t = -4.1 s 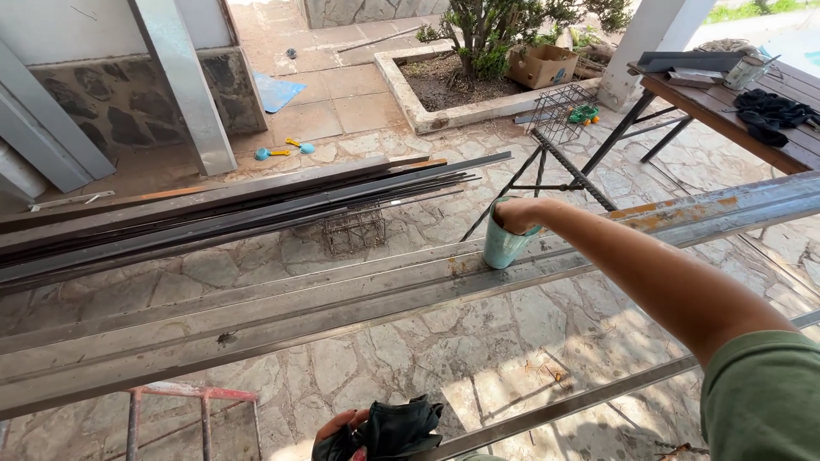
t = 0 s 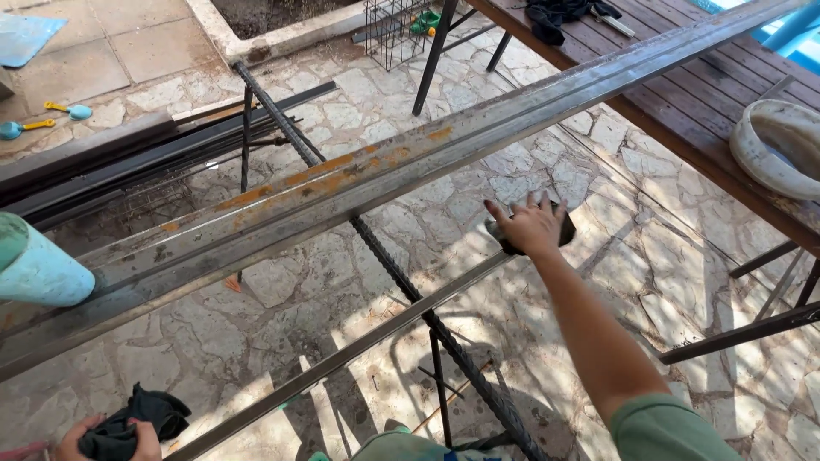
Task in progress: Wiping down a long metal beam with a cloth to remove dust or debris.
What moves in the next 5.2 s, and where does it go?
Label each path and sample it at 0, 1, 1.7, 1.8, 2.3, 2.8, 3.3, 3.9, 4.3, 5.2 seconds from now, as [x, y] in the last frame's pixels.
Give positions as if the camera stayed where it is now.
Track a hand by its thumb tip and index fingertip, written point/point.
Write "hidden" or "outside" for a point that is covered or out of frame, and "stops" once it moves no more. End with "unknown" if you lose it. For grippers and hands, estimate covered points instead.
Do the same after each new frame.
crumpled black cloth: [138, 423] [137, 425] [146, 423] [145, 423] [145, 423] [143, 422] [148, 420] [144, 416] [162, 415] hidden
flat dark olive abrasive cloth: [534, 230] [487, 265] [498, 257] [500, 246] [485, 261] [462, 270] [450, 295] [357, 341] [409, 297] [501, 253]
left hand: [128, 425]/[93, 423] [137, 426]/[98, 422] [148, 424]/[114, 416] [152, 423]/[114, 417] [154, 421]/[116, 412] [153, 424]/[117, 412] [164, 422]/[121, 411] [154, 422]/[129, 404] [173, 419]/[146, 402] unknown
right hand: [488, 201]/[507, 202] [421, 236]/[454, 214] [466, 233]/[522, 223] [468, 219]/[518, 230] [452, 235]/[514, 230] [420, 248]/[480, 243] [398, 254]/[466, 247] [298, 328]/[364, 295] [356, 280]/[422, 261] [450, 237]/[492, 221]

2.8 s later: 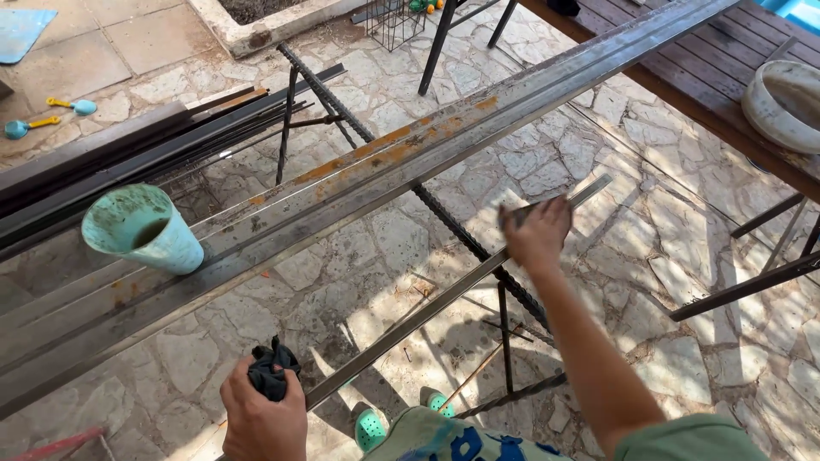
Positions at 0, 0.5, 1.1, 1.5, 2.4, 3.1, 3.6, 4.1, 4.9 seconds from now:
crumpled black cloth: [273, 369] [277, 367] [275, 363] [283, 365] hidden hidden [275, 369] [273, 366] [163, 437]
flat dark olive abrasive cloth: [537, 223] [530, 244] [453, 289] [498, 247] [564, 208] [590, 186] [571, 209] [516, 242] [401, 343]
left hand: [280, 371]/[251, 361] [290, 369]/[254, 360] [282, 369]/[261, 353] [292, 368]/[269, 353] unknown
right hand: [501, 203]/[549, 199] [483, 210]/[540, 201] [400, 280]/[452, 250] [451, 233]/[502, 215] [516, 196]/[551, 180] [550, 163]/[589, 160] [521, 189]/[553, 165] [473, 222]/[520, 203] [336, 357]/[360, 294]

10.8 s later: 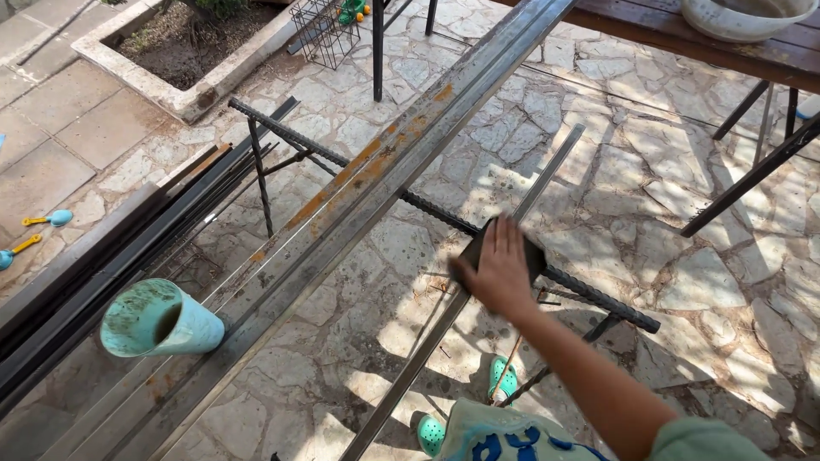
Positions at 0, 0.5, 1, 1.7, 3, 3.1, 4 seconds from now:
flat dark olive abrasive cloth: [502, 260] [531, 219] [517, 228] [411, 360] [486, 275] [473, 285] [441, 307]
right hand: [445, 260]/[491, 224] [481, 201]/[529, 180] [470, 213]/[523, 188] [345, 405]/[357, 330] [426, 287]/[446, 252] [395, 302]/[431, 256] [390, 294]/[446, 259]

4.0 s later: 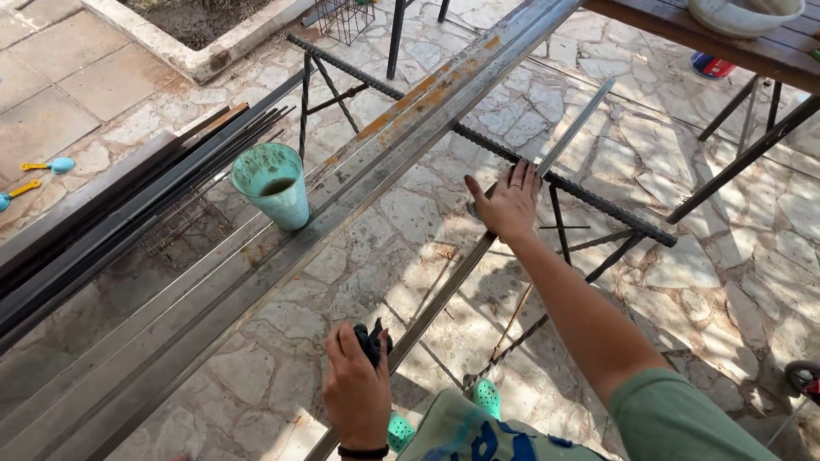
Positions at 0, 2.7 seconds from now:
crumpled black cloth: [370, 343] [307, 450]
flat dark olive abrasive cloth: [504, 200] [510, 225]
left hand: [385, 338]/[349, 325] [336, 441]/[290, 432]
right hand: [468, 178]/[505, 165] [487, 277]/[490, 222]

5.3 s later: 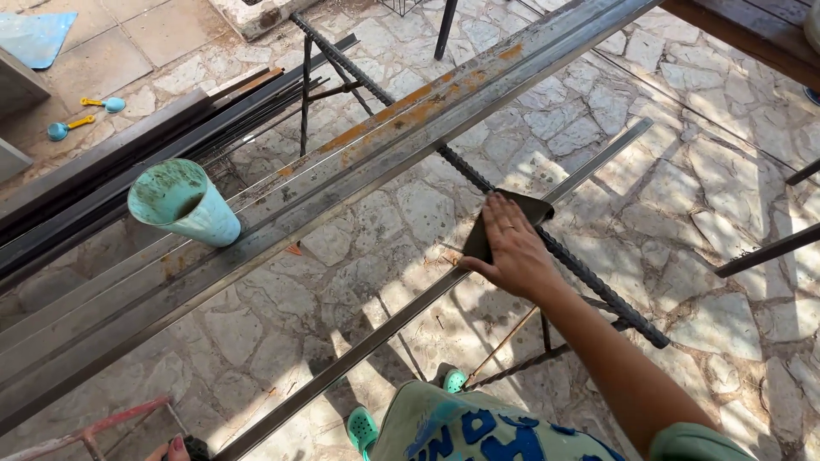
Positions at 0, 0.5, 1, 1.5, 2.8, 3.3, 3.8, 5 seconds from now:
crumpled black cloth: hidden hidden [193, 456] outside outside outside outside outside
flat dark olive abrasive cloth: [505, 225] [518, 220] [459, 272] [399, 348] [354, 381] [398, 326] [341, 373] [406, 316]
right hand: [456, 273]/[484, 209] [462, 241]/[495, 189] [391, 308]/[418, 240] [348, 432]/[360, 328] [313, 457]/[328, 363] [347, 372]/[375, 300] [270, 375]/[305, 314] [300, 296]/[346, 248]

